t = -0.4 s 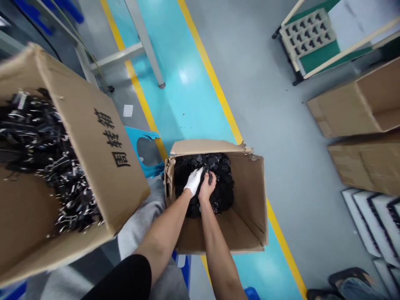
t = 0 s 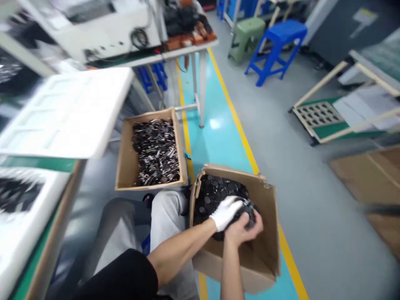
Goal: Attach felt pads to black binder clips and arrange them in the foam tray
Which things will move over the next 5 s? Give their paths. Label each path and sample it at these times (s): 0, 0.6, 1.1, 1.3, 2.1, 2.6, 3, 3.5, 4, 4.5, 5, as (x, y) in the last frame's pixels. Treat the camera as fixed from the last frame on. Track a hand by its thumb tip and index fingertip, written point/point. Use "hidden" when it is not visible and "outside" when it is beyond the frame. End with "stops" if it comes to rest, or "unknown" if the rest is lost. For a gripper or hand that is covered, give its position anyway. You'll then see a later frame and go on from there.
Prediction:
handful of round black felt pads: (246, 214) (185, 236) hidden hidden outside outside outside outside outside hidden hidden
left hand: (240, 202)/(243, 201) (157, 250)/(180, 208) unknown
right hand: (245, 212)/(253, 209) outside/(135, 248) unknown

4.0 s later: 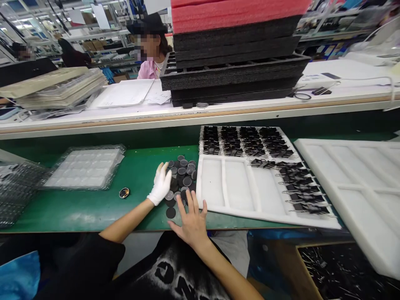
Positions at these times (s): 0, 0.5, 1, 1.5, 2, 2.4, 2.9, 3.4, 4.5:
handful of round black felt pads: (182, 179) (183, 181) (186, 185) (194, 178) stops
empty white foam tray: (356, 185) (356, 185) (356, 185) (356, 185) (356, 185) outside outside outside outside
white foam tray with rows of clipped parts: (258, 173) (258, 173) (258, 173) (258, 173) (258, 173) (258, 173) (258, 170) (255, 167) (264, 162)
left hand: (168, 171)/(167, 163) (176, 164)/(179, 158) (189, 158)/(193, 157) (160, 165)/(162, 157) (165, 164)/(167, 155) (200, 185)/(211, 173) (222, 213)/(229, 206) (232, 212)/(235, 206) (179, 198)/(181, 174)
right hand: (169, 219)/(176, 196) (166, 212)/(176, 188) (176, 216)/(188, 191) (190, 206)/(197, 188) (264, 205)/(287, 200) outside outside (304, 203)/(305, 200) (196, 212)/(192, 196)

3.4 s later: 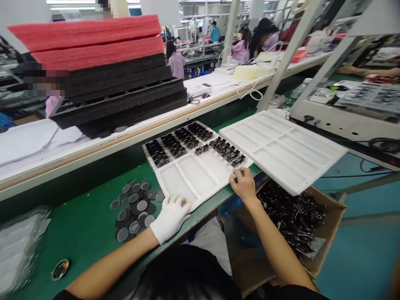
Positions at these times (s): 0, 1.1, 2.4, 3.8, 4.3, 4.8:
handful of black binder clips: hidden hidden (286, 228) (281, 214) (293, 205) (302, 216)
left hand: (190, 213)/(192, 205) (141, 231)/(135, 204) (291, 213)/(279, 207) (286, 210)/(280, 209) unknown
right hand: (233, 175)/(233, 172) (161, 234)/(150, 220) (310, 231)/(305, 228) unknown

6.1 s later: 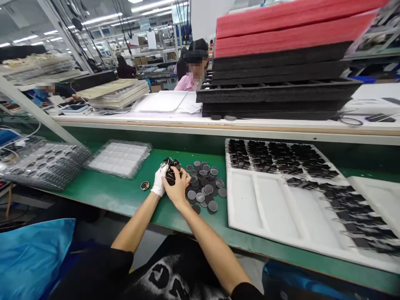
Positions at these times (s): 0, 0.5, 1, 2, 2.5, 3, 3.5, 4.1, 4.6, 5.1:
handful of black binder clips: (171, 171) (174, 177) (177, 183) (183, 175) stops
right hand: (164, 178)/(171, 167) (166, 185)/(168, 172) (170, 190)/(176, 175) (177, 200)/(184, 182) (202, 214)/(208, 199) (260, 277)/(261, 261) outside outside outside outside

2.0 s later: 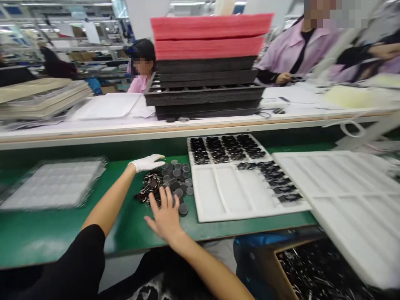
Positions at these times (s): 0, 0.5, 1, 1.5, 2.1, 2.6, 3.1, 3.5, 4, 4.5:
handful of black binder clips: hidden hidden hidden hidden (319, 292) (311, 299) outside (317, 295) (336, 290) (356, 295)
left hand: (165, 163)/(165, 158) (183, 160)/(179, 162) unknown
right hand: (146, 216)/(150, 194) (174, 222)/(177, 205) (231, 259)/(230, 244) outside outside (319, 288)/outside (329, 290)/(322, 294) (330, 285)/(323, 294) (349, 281)/(337, 283) (347, 274)/(346, 275)

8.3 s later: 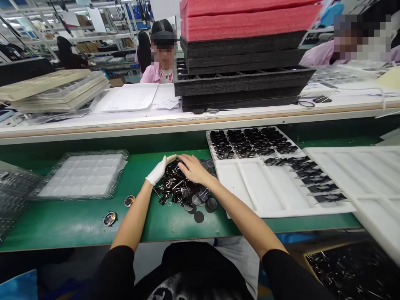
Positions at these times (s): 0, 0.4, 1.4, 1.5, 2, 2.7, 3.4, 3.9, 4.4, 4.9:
round metal watch case: (129, 201) (129, 201) (129, 201) (129, 201) (138, 189) (149, 174) (196, 152) (197, 149) (201, 150) (198, 153)
single round black felt pad: hidden hidden hidden (185, 157) (194, 157) (196, 151) (195, 152) (198, 150) (201, 151) (198, 154)
single black binder clip: hidden hidden hidden hidden hidden hidden hidden (191, 167) (186, 155) (190, 152)
left hand: (165, 156)/(177, 156) (170, 161)/(175, 160) (174, 162)/(179, 160) (173, 162)/(179, 160) (139, 162)/(146, 173) (158, 178)/(153, 164) (191, 158)/(188, 147) (189, 172)/(190, 169) (186, 157)/(186, 158) (190, 153)/(178, 162)
right hand: (179, 164)/(177, 157) (173, 161)/(168, 156) (184, 160)/(180, 156) (184, 162)/(182, 159) (193, 157)/(194, 154) (195, 149)/(194, 148) (193, 153)/(196, 157) (196, 149)/(198, 155) (200, 150)/(199, 153) (197, 156)/(197, 156)

